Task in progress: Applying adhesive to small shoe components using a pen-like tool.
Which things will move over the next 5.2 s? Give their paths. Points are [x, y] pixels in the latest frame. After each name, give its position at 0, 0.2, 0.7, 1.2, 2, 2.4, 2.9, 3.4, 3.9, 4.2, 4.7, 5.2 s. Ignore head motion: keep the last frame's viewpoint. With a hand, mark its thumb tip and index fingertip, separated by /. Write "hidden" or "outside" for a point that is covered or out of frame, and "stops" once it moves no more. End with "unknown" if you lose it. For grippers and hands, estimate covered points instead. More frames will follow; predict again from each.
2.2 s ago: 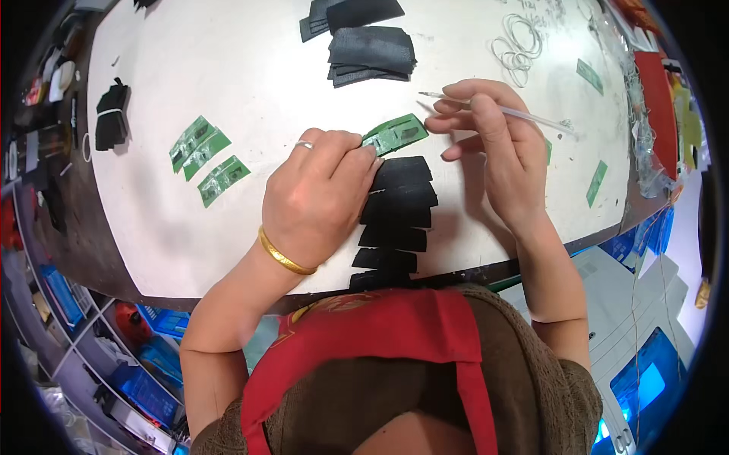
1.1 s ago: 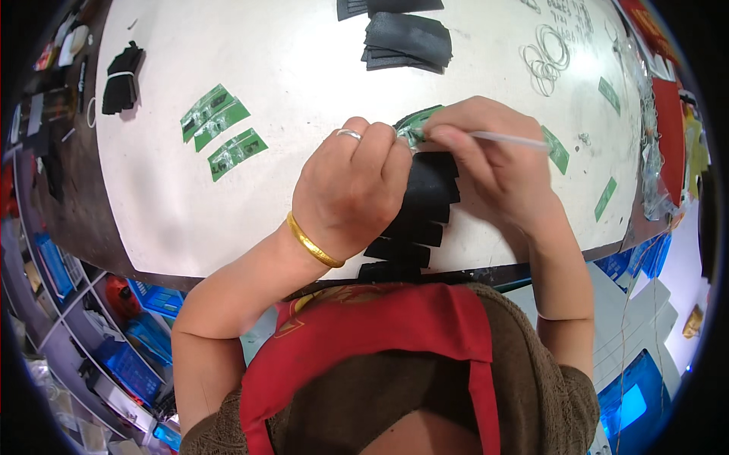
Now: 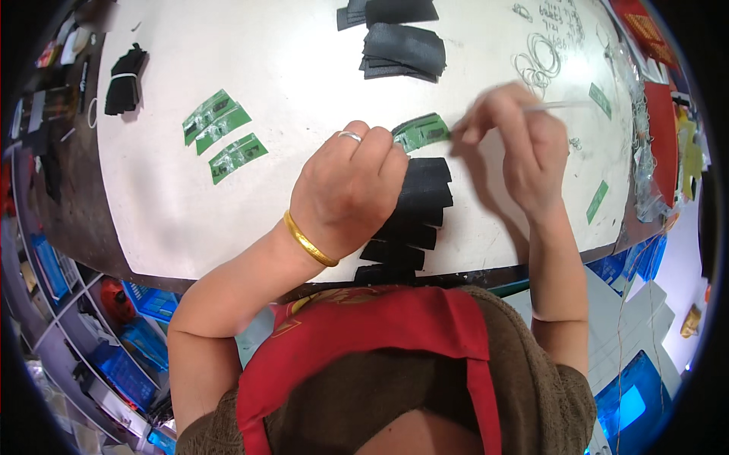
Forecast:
green slotted plastic template: [418, 133] [418, 164] [421, 180] [412, 126] [415, 126] [413, 124] [421, 132] [414, 164] [406, 111] [406, 110] [389, 111] [402, 110]
thin translucent pen tool: [530, 109] [444, 72] [476, 153] [513, 108] [489, 101] [486, 131] [500, 77] [456, 109] [514, 107] [512, 102] [444, 96] [453, 129]
black leather piece: [417, 124] [418, 154] [420, 164] [420, 164] [420, 164] [420, 164] [420, 164] hidden hidden hidden hidden hidden
black leather piece: [404, 43] [402, 47] [408, 128] [411, 115] [411, 115] [410, 114] [420, 123] [415, 149] [418, 189] stops
left hand: [385, 157]/[388, 154] [386, 181]/[390, 176] [384, 194]/[395, 185] [383, 153]/[386, 147] [387, 153]/[388, 148] [389, 152]/[387, 148] [388, 154]/[389, 151] [379, 184]/[386, 174] [377, 132]/[377, 124] [377, 130]/[380, 119] [381, 127]/[378, 126] [375, 133]/[377, 127]
right hand: [482, 104]/[464, 114] [419, 70]/[421, 47] [445, 130]/[436, 108] [487, 90]/[458, 79] [441, 98]/[443, 99] [431, 129]/[435, 129] [455, 62]/[453, 54] [444, 96]/[435, 82] [489, 91]/[459, 82] [485, 81]/[454, 72] [406, 96]/[401, 94] [409, 114]/[415, 115]

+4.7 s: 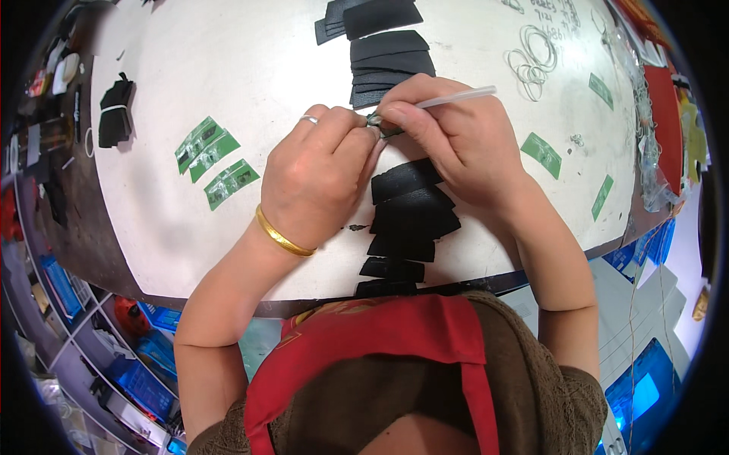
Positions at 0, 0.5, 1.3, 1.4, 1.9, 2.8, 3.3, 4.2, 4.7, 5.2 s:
green slotted plastic template: [379, 122] [393, 118] [411, 171] [412, 173] [413, 177] [404, 140] [407, 138] [400, 136] [404, 133] [414, 162]
thin translucent pen tool: [435, 102] [446, 139] [424, 70] [425, 62] [426, 52] [505, 128] [508, 127] [460, 147] [472, 162] [449, 69]
black leather piece: [394, 109] [392, 109] [409, 161] [408, 163] [411, 166] [410, 184] stops
black leather piece: hidden hidden [385, 43] [385, 40] [389, 42] [402, 128] [405, 127] [399, 126] [403, 122] [412, 152]
left hand: [373, 139]/[369, 139] [367, 144]/[369, 138] [379, 187]/[384, 181] [380, 189]/[383, 183] [379, 194]/[384, 187] [373, 163]/[376, 155] [375, 159]/[378, 145] [373, 159]/[378, 151] [372, 156]/[374, 152] [378, 181]/[386, 173]
right hand: [394, 107]/[391, 103] [398, 126]/[406, 125] [413, 77]/[403, 56] [412, 63]/[404, 43] [416, 57]/[394, 37] [484, 113]/[458, 97] [491, 111]/[459, 95] [411, 139]/[420, 137] [428, 141]/[431, 134] [429, 64]/[419, 45]

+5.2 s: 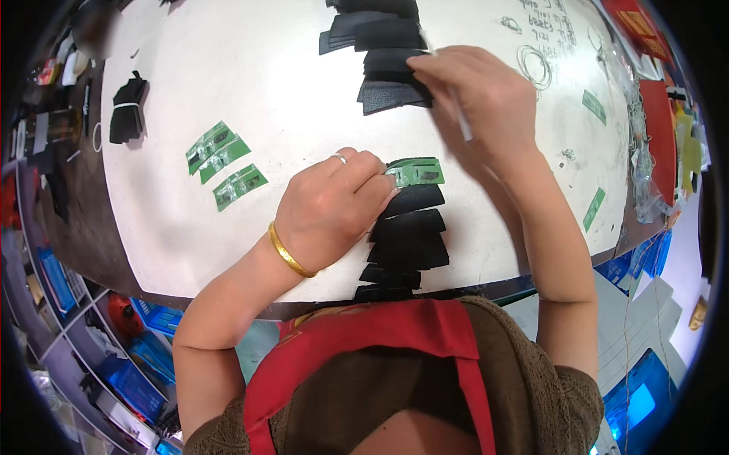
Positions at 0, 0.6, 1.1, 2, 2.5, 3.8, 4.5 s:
green slotted plastic template: [412, 173] [408, 142] [408, 140] [404, 139] [405, 138] [415, 133] [415, 132]
thin translucent pen tool: [448, 85] [508, 133] [503, 135] [451, 163] [494, 128] [501, 116] [480, 110]
black leather piece: [396, 63] [405, 131] [409, 130] [403, 129] [404, 128] [420, 175] [420, 175]
left hand: [378, 191]/[386, 183] [374, 162]/[380, 151] [376, 159]/[380, 145] [382, 156]/[371, 160] [377, 156]/[375, 152] [386, 156]/[387, 148] [387, 153]/[387, 147]
right hand: [429, 81]/[420, 63] [491, 121]/[462, 108] [486, 120]/[455, 111] [411, 151]/[419, 149] [446, 121]/[441, 131] [480, 103]/[461, 84] [437, 103]/[441, 108]

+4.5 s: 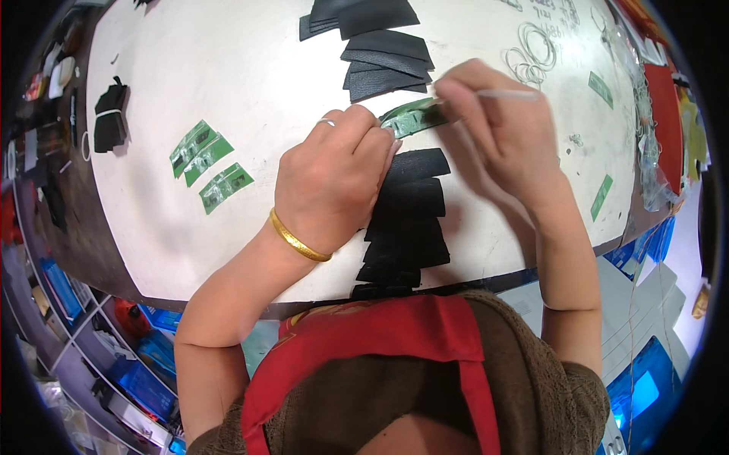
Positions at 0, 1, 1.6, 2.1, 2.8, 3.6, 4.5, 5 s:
green slotted plastic template: [411, 119] [419, 151] [423, 163] [407, 117] [407, 117] [406, 116] [417, 173] [410, 134]
thin translucent pen tool: [483, 94] [446, 56] [490, 133] [503, 105] [498, 115] [493, 115] [464, 107] [512, 118]
black leather piece: [409, 109] [417, 141] [418, 152] [415, 164] [415, 164] [415, 164] hidden hidden
black leather piece: [387, 44] [384, 48] [403, 117] [406, 106] [404, 106] [404, 106] [414, 152] [414, 161]
black leather piece: hidden hidden hidden hidden hidden hidden [380, 106] [407, 121]
left hand: [382, 143]/[382, 137] [388, 168]/[388, 164] [385, 185]/[389, 178] [378, 141]/[378, 132] [382, 138]/[377, 131] [383, 138]/[377, 136] [380, 191]/[383, 183] [379, 154]/[381, 145]
right hand: [435, 88]/[440, 93] [424, 58]/[422, 43] [461, 115]/[455, 94] [474, 95]/[454, 70] [442, 107]/[427, 97] [420, 120]/[435, 120] [426, 107]/[417, 91] [482, 104]/[461, 79]

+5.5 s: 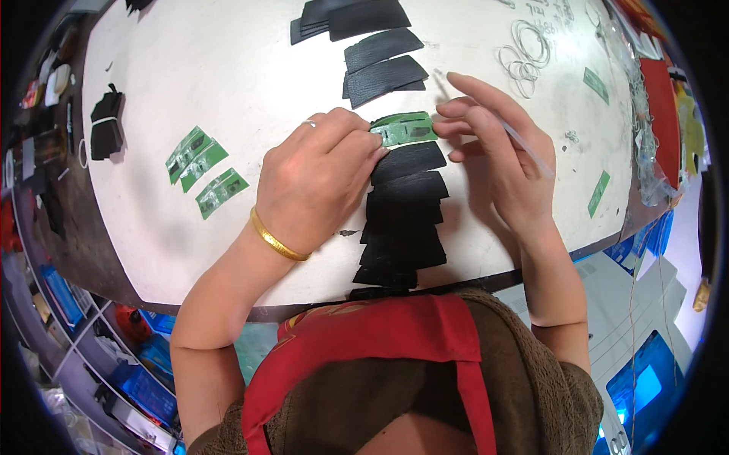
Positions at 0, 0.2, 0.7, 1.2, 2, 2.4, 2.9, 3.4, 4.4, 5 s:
green slotted plastic template: [403, 131] [394, 132] [394, 131] [402, 127] [415, 170] [410, 122] stops
thin translucent pen tool: [499, 121] [466, 126] [454, 143] [486, 141] [451, 117] [519, 108] [504, 115] [499, 115] [484, 124] [514, 97]
black leather piece: [401, 119] [393, 120] [395, 119] [400, 118] [411, 155] [407, 164] stops
black leather piece: [386, 80] [386, 80] [386, 80] [386, 80] [395, 114] [405, 106] stops
left hand: [371, 147]/[372, 139] [367, 149]/[373, 142] [368, 154]/[370, 147] [369, 152]/[368, 147] [378, 189]/[383, 180] [376, 139]/[378, 128] [379, 133]/[379, 126] [377, 132]/[376, 130] [379, 133]/[376, 132] [379, 136]/[373, 136]
right hand: [470, 105]/[449, 84] [409, 126]/[409, 121] [394, 134]/[414, 131] [426, 134]/[433, 132] [438, 103]/[433, 95] [495, 88]/[460, 76] [478, 91]/[447, 90] [437, 102]/[446, 106] [428, 113]/[438, 113] [459, 87]/[449, 103]

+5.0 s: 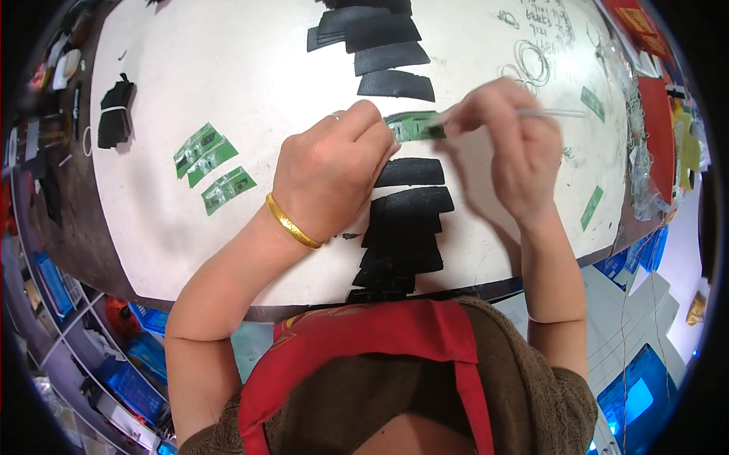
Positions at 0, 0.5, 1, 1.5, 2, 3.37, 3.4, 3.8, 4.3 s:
green slotted plastic template: [413, 127] [413, 133] [408, 122] [407, 120] [407, 120] [405, 98] stops
thin translucent pen tool: [515, 113] [504, 94] [501, 102] [474, 110] [486, 125] [502, 76] [501, 75] [495, 74] [490, 79]
black leather piece: [411, 117] [419, 158] [419, 158] [419, 158] [419, 158] hidden hidden hidden hidden
black leather piece: [396, 85] [405, 115] [407, 112] [405, 111] [404, 111] [411, 162] stops
black leather piece: [391, 58] [391, 58] [391, 58] [391, 58] [391, 58] [404, 87] stops
left hand: [384, 144]/[380, 143] [381, 158]/[382, 148] [377, 142]/[378, 133] [383, 141]/[380, 140] [380, 140]/[379, 140] [378, 125]/[376, 114] [378, 122]/[376, 112] [379, 116]/[375, 108] [386, 117]/[375, 120]
right hand: [464, 101]/[454, 115] [489, 74]/[451, 92] [487, 80]/[449, 99] [423, 106]/[432, 108] [425, 126]/[435, 126] [485, 57]/[450, 72] [484, 56]/[449, 71] [478, 54]/[441, 71] [430, 72]/[441, 77]

